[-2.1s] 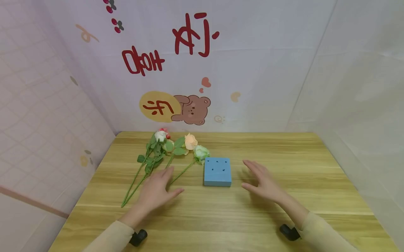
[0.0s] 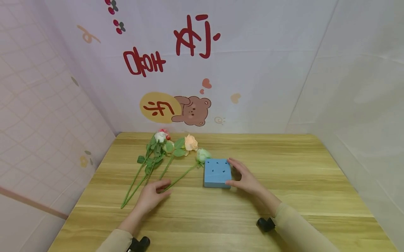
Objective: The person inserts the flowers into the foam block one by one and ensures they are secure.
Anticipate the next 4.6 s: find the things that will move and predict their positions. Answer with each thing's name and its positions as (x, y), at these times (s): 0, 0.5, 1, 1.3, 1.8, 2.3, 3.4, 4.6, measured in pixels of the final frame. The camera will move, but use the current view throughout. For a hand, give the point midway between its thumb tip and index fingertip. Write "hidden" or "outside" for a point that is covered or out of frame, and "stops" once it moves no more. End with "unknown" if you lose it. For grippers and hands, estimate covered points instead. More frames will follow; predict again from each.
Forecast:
pale green rose: (202, 156) (202, 156) (202, 155) (201, 154) (199, 148) (195, 133) (207, 108) (228, 99)
left hand: (169, 188) (169, 189) (170, 189) (170, 188) (170, 185) (175, 177) (202, 158) (226, 143)

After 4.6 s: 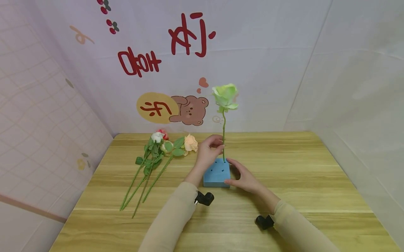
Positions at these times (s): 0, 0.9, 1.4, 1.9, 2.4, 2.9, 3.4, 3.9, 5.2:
pale green rose: (225, 98) (234, 103) (234, 111) (232, 113) (229, 114) (226, 115) (230, 115) (229, 115) (232, 114)
left hand: (224, 143) (227, 146) (228, 150) (228, 151) (227, 152) (226, 152) (226, 153) (226, 153) (215, 153)

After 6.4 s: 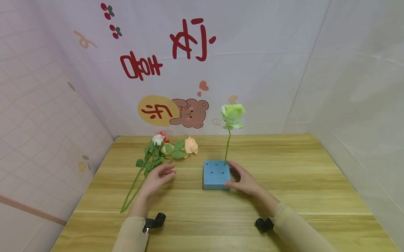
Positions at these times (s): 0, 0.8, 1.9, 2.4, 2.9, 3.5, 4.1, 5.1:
large peach-orange rose: (191, 146) (191, 146) (191, 145) (193, 145) (194, 143) (193, 126) (202, 107) (206, 102)
left hand: (173, 172) (154, 177) (164, 187) (166, 184) (168, 181) (172, 172) (187, 160) (206, 147)

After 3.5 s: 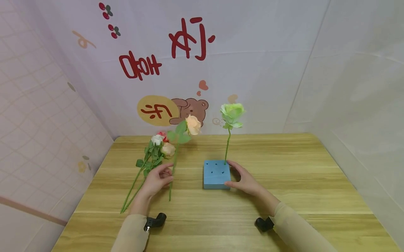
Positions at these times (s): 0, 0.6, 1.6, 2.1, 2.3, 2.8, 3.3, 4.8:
large peach-orange rose: (193, 126) (202, 107) (206, 101) (208, 106) (214, 108) (217, 108) (222, 113) (238, 126)
left hand: (172, 172) (186, 160) (205, 146) (212, 145) (214, 145) (216, 146) (216, 147) (218, 155)

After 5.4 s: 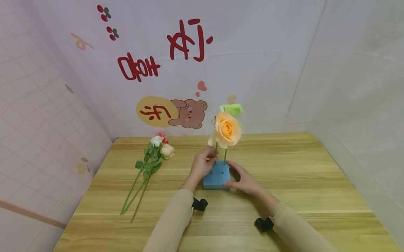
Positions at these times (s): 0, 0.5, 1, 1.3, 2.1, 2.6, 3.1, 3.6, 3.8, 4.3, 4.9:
left hand: (216, 157) (216, 158) (217, 157) (217, 157) (216, 156) (214, 157) (203, 162) (184, 168) (171, 167) (144, 170) (132, 178)

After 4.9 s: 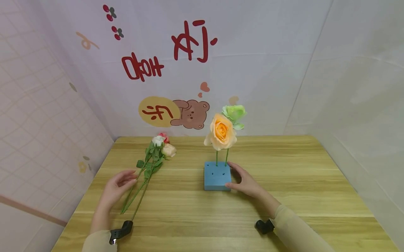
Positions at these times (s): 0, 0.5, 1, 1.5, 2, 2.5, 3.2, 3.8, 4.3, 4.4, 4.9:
pink-red rose: (164, 136) (164, 136) (164, 136) (164, 136) (164, 136) (165, 137) (159, 133) (128, 116) (115, 96) (114, 95) (135, 91)
left hand: (133, 177) (132, 185) (128, 185) (130, 186) (132, 186) (132, 186) (131, 184) (125, 172) (125, 161) (127, 160) (149, 157)

